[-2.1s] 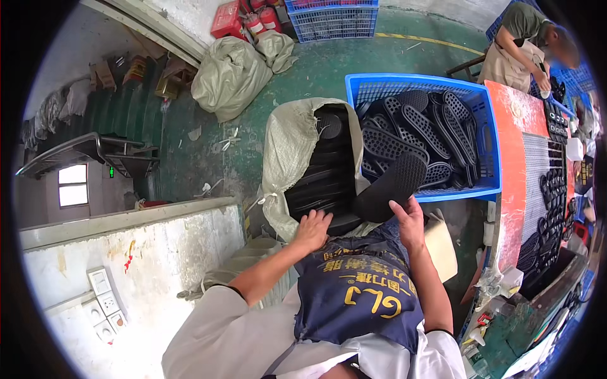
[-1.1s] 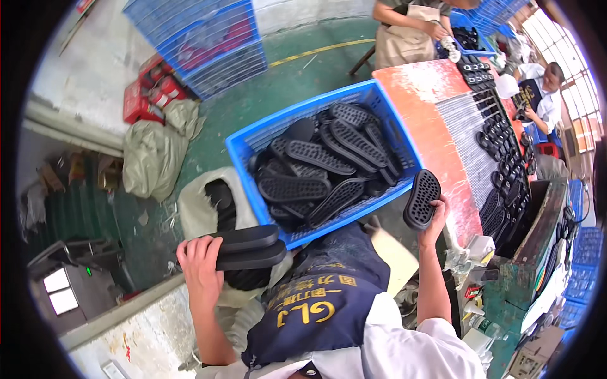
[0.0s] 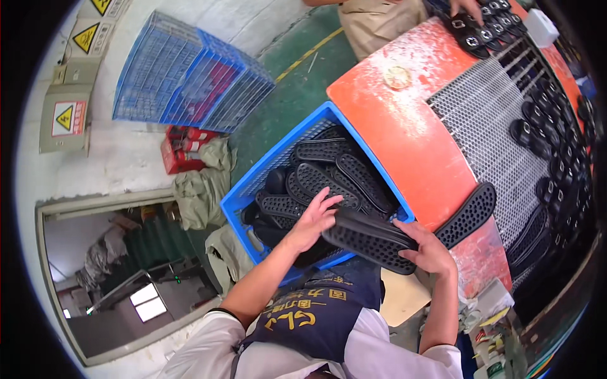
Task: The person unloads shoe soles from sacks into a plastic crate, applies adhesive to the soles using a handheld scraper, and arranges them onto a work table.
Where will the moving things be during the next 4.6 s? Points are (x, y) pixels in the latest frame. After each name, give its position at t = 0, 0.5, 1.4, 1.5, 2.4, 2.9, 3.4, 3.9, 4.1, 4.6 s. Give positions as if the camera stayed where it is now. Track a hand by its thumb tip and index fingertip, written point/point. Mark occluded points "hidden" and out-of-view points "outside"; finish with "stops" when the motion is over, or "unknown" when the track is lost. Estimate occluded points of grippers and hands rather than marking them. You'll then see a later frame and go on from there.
pale green woven sack: (226, 258) (226, 258) (222, 275) (231, 273) (275, 236) (236, 269) (226, 260) stops
pair of black shoe soles: (370, 240) (330, 175) hidden hidden hidden hidden hidden hidden hidden hidden
bunch of black shoe soles: hidden hidden hidden hidden (249, 246) (254, 251) (251, 266) (229, 289) (240, 270) (426, 189)
left hand: (336, 226)/(335, 192) (341, 205)/(330, 199) (209, 270)/(195, 272) (219, 271)/(210, 277) (240, 262)/(251, 260) (238, 257)/(245, 252) (235, 271)/(239, 264) (233, 305)/(248, 297) (246, 296)/(257, 282) (405, 202)/(416, 196)
right hand: (401, 257)/(395, 220) (347, 200)/(344, 177) (232, 268)/(225, 260) (237, 254)/(230, 238) (275, 207)/(275, 200) (237, 235)/(240, 226) (240, 246)/(248, 234) (222, 290)/(243, 265) (242, 287)/(263, 248) (429, 219)/(440, 212)

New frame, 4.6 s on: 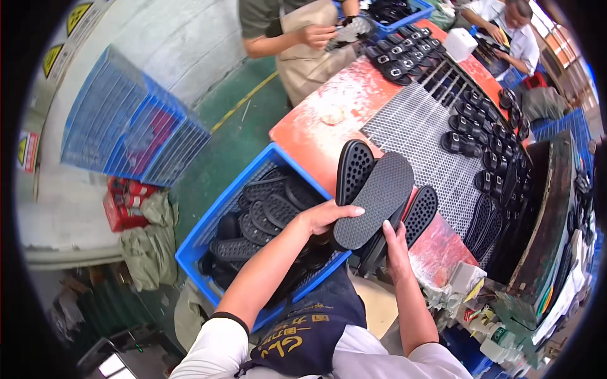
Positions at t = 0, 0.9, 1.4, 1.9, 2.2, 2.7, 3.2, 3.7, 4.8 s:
bunch of black shoe soles: (374, 199) (388, 189) (392, 192) (391, 191) (386, 195) (393, 197) (392, 191) (388, 192) (382, 178)
black rubber shoe sole: hidden hidden (389, 183) (270, 227) (273, 242) stops
left hand: (360, 212)/(367, 207) (368, 203)/(341, 179) (379, 207)/(372, 187) (277, 263)/(267, 243) (314, 250)/(302, 223) (386, 235)/(362, 198) (393, 255)/(393, 232) (362, 215)/(353, 203) (258, 218)/(264, 219)
right hand: (383, 222)/(390, 217) (424, 226)/(444, 223) (410, 230)/(419, 211) (337, 196)/(366, 171) (338, 184)/(362, 167) (435, 215)/(444, 209) (404, 217)/(411, 218) (437, 229)/(439, 211) (284, 248)/(306, 214)

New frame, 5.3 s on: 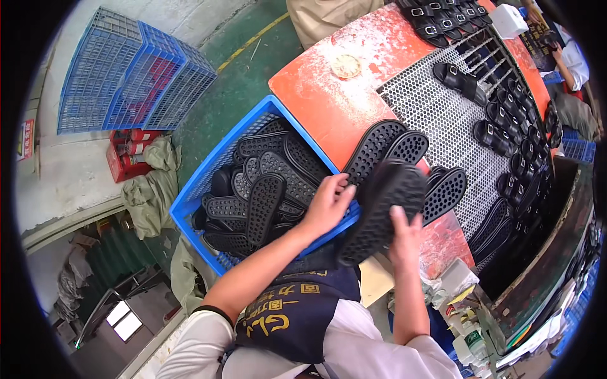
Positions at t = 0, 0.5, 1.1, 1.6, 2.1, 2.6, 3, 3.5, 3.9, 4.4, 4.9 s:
bunch of black shoe soles: (398, 166) (403, 178) (410, 192) (432, 204) (435, 201) (429, 203) (422, 207) (414, 180) (397, 170) (398, 180) (406, 212)
black rubber shoe sole: hidden (400, 162) (400, 178) (219, 227) (217, 247) (217, 247) hidden hidden hidden hidden hidden
black rubber shoe sole: hidden hidden hidden hidden hidden hidden hidden hidden (362, 172) (364, 179) (379, 255)
left hand: (350, 188)/(346, 176) (379, 177)/(372, 164) (388, 200)/(372, 180) (218, 238)/(206, 228) (226, 249)/(206, 247) (284, 227)/(272, 209) (391, 200)/(385, 188) (366, 171)/(378, 175) (359, 171)/(360, 171) (357, 170)/(366, 166) (365, 258)/(380, 214)
right hand: (397, 207)/(402, 196) (445, 206)/(445, 204) (442, 205)/(432, 201) (452, 215)/(442, 210) (433, 210)/(434, 207) (436, 210)/(444, 210) (423, 215)/(433, 210) (376, 221)/(406, 202) (358, 215)/(380, 191) (358, 214)/(383, 193) (386, 277)/(381, 255)

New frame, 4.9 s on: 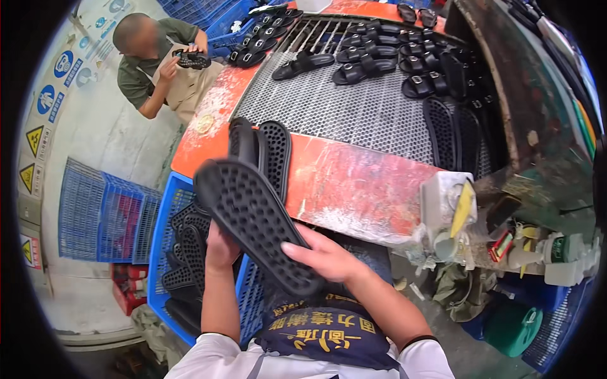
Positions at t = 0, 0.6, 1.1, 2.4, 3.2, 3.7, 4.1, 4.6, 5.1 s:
black rubber shoe sole: (258, 226) (313, 226) (335, 236) (382, 234) (352, 267) (333, 224) (351, 283) (347, 272) (412, 112)
yellow adhesive scraper brush: (462, 208) (459, 209) (474, 262) (409, 236) (357, 290) (369, 261) (336, 315) (415, 248) (441, 269)
left hand: (220, 223)/(241, 187) (316, 249)/(274, 178) (331, 268)/(312, 216) (314, 261)/(348, 227) (346, 301)/(367, 233) (310, 209)/(350, 203) (379, 238)/(393, 265) (367, 232)/(387, 257) (388, 88)/(416, 96)
right hand: (285, 247)/(271, 229) (457, 235)/(463, 209) (481, 268)/(471, 269) (422, 244)/(411, 246) (369, 300)/(367, 293) (383, 268)/(376, 277) (356, 323)/(344, 310) (421, 268)/(417, 257) (440, 281)/(436, 273)

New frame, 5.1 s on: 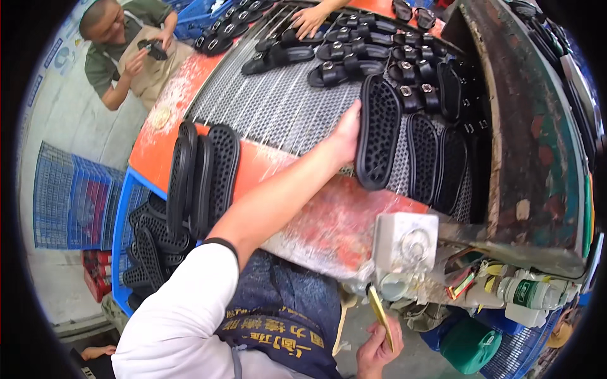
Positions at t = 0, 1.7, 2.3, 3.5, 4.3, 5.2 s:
black rubber shoe sole: (378, 133) (425, 93) stops
black rubber shoe sole: hidden (277, 220) (287, 216) (285, 292) (275, 260) (291, 283)
yellow adhesive scraper brush: (380, 316) (404, 303) (409, 305) (281, 334) (302, 312) (331, 297)
left hand: (357, 95)/(389, 108) (252, 235)/(259, 205) (285, 245)/(264, 191) (289, 292)/(295, 252) (255, 232)/(298, 232) (303, 251)/(328, 268)
right hand: (380, 324)/(378, 313) (406, 314)/(393, 322) (413, 313)/(398, 328) (289, 344)/(287, 334) (310, 320)/(302, 312) (341, 308)/(336, 298)

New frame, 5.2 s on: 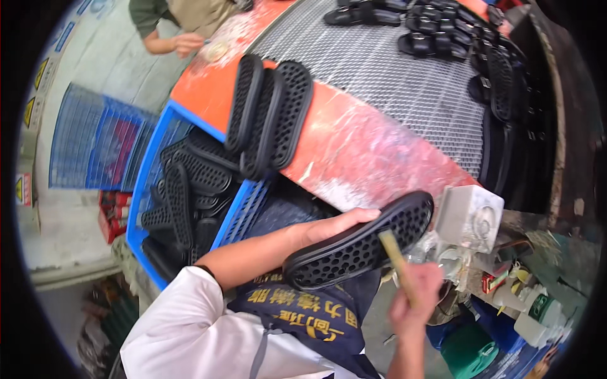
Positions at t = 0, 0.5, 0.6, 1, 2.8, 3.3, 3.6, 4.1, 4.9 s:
black rubber shoe sole: (360, 243) (459, 113) (461, 120) (470, 124) stops
black rubber shoe sole: (244, 102) (244, 102) (244, 102) (244, 102) (333, 194) (370, 244) (373, 235) (343, 274) (347, 279)
yellow adhesive scraper brush: (397, 265) (433, 276) (430, 275) (424, 265) (429, 298) (412, 245) (360, 294) (379, 305) (337, 321)
left hand: (378, 209)/(395, 234) (455, 93)/(468, 112) (457, 109)/(457, 118) (349, 96)/(342, 78) (340, 208)/(372, 180) (345, 211)/(386, 222) (361, 196)/(397, 212) (335, 303)/(379, 265) (380, 244)/(395, 266)
right hand: (403, 280)/(404, 267) (433, 288)/(430, 280) (428, 289)/(428, 281) (426, 280)/(423, 273) (435, 309)/(435, 295) (424, 257)/(418, 233) (369, 306)/(361, 294) (388, 314)/(383, 304) (351, 329)/(343, 316)

